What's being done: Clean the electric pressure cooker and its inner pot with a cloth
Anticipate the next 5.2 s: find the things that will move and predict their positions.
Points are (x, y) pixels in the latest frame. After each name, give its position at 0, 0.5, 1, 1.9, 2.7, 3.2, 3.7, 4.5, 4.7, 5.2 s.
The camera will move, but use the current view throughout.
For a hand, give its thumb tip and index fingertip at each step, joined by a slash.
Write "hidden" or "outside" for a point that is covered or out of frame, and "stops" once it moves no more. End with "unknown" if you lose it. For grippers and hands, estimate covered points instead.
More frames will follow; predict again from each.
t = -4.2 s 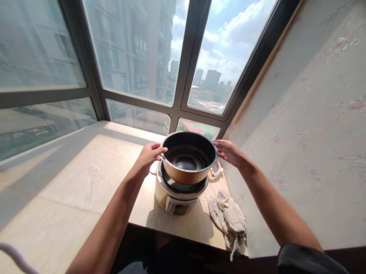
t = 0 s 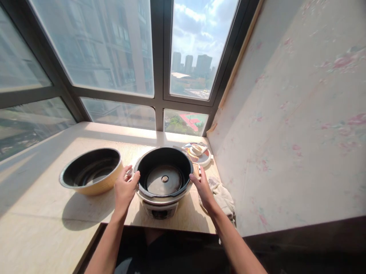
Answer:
off-white cleaning cloth: (221, 199) (215, 203) (213, 199) (211, 200) (214, 205) (233, 224) (222, 209) (226, 190) (234, 183) (202, 155)
left hand: (140, 171)/(133, 167) (140, 176)/(124, 166) (141, 173)/(127, 167) (139, 172)/(131, 170) (136, 172)/(130, 167) (224, 232)/(215, 189) (242, 234)/(206, 182) (234, 208)/(204, 183) (236, 217)/(222, 187) (174, 196)/(159, 167)
right hand: (191, 173)/(198, 163) (206, 193)/(215, 184) (211, 187)/(209, 183) (202, 198)/(214, 182) (217, 194)/(212, 186) (226, 205)/(216, 195) (222, 201)/(216, 179) (227, 227)/(226, 181) (225, 202)/(223, 176) (201, 156)/(206, 152)

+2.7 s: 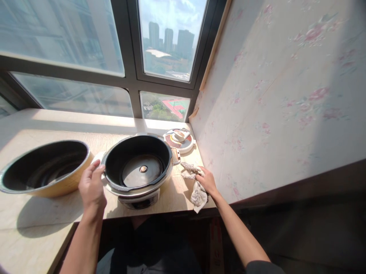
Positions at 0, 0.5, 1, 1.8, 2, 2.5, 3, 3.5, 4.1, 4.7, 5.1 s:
electric pressure cooker body: (138, 170) (138, 172) (138, 172) (138, 172) (138, 172) (138, 172) (148, 173) (148, 172) (148, 176) (149, 174) (149, 171)
off-white cleaning cloth: (196, 186) (209, 201) (200, 190) (203, 172) (210, 164) (179, 139) (157, 165) (142, 181) (147, 153) (136, 186) (151, 166)
left hand: (107, 165)/(100, 161) (202, 210)/(192, 172) (217, 207)/(185, 166) (210, 187)/(182, 167) (212, 195)/(198, 170) (149, 186)/(126, 157) (107, 161)/(98, 155) stops
right hand: (198, 175)/(194, 169) (204, 185)/(195, 177) (200, 183)/(194, 162) (202, 206)/(204, 163) (201, 183)/(200, 159) (178, 141)/(184, 137) unknown

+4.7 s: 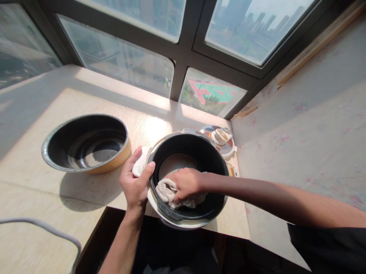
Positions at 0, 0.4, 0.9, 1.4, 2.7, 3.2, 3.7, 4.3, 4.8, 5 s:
off-white cleaning cloth: (174, 193) (195, 174) (162, 186) (206, 209) (161, 172) (197, 192) (185, 159) (170, 183) (170, 181) (167, 170)
left hand: (153, 161)/(140, 150) (152, 161)/(142, 149) (141, 157)/(142, 148) (140, 156)/(141, 147) (139, 158)/(144, 149) (139, 159)/(144, 150) (138, 161)/(144, 151) stops
right hand: (174, 202)/(169, 188) (194, 167)/(192, 165) (165, 198)/(150, 167) (219, 219)/(190, 201) (164, 188)/(154, 167) (198, 204)/(191, 191) (178, 161)/(182, 151) (176, 202)/(162, 190) (170, 190)/(158, 185) (168, 179)/(162, 169)

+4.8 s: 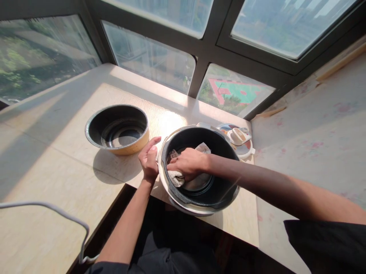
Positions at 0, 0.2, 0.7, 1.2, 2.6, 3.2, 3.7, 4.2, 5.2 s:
electric pressure cooker body: (199, 170) (199, 170) (198, 170) (196, 170) (196, 174) (198, 172) (195, 172) (196, 175) (201, 193)
off-white cleaning cloth: (181, 170) (179, 160) (202, 156) (213, 179) (205, 138) (203, 129) (234, 149) (249, 209) (211, 242)
right hand: (180, 178)/(170, 172) (179, 168)/(174, 159) (193, 160)/(197, 154) (199, 180)/(205, 180) (203, 145)/(206, 129) (196, 133)/(195, 122) (227, 149)/(226, 139) (242, 212)/(241, 199) (208, 261)/(201, 209)

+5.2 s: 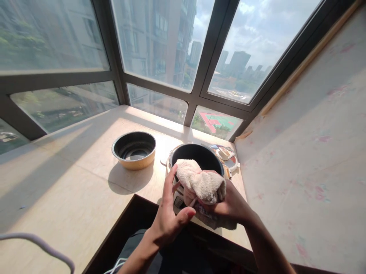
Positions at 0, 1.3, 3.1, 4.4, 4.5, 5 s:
electric pressure cooker body: (194, 161) (195, 176) (195, 174) (196, 175) (197, 173) (195, 169)
off-white cleaning cloth: (201, 188) (165, 152) (162, 185) (192, 163) (193, 164) (195, 172)
left hand: (191, 206)/(175, 166) (171, 145)/(169, 137) (160, 183)/(158, 174) (201, 167)/(203, 162) (201, 169)/(204, 165) (200, 190)/(203, 188)
right hand: (202, 204)/(196, 177) (221, 159)/(221, 156) (214, 166)/(213, 159) (221, 165)/(217, 160) stops

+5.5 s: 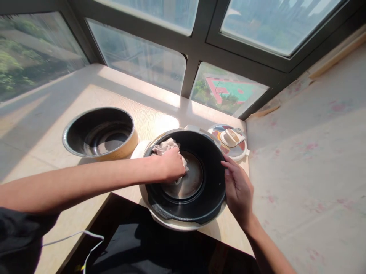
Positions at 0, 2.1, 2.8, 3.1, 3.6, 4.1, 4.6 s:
off-white cleaning cloth: (170, 155) (195, 187) (161, 163) (179, 143) (202, 151) (209, 127) (206, 130)
left hand: (170, 177)/(171, 178) (217, 174)/(211, 170) (173, 186)/(172, 191) (191, 155)/(194, 146) (211, 157)/(214, 146) (226, 125)/(224, 117) (214, 136)/(221, 124)

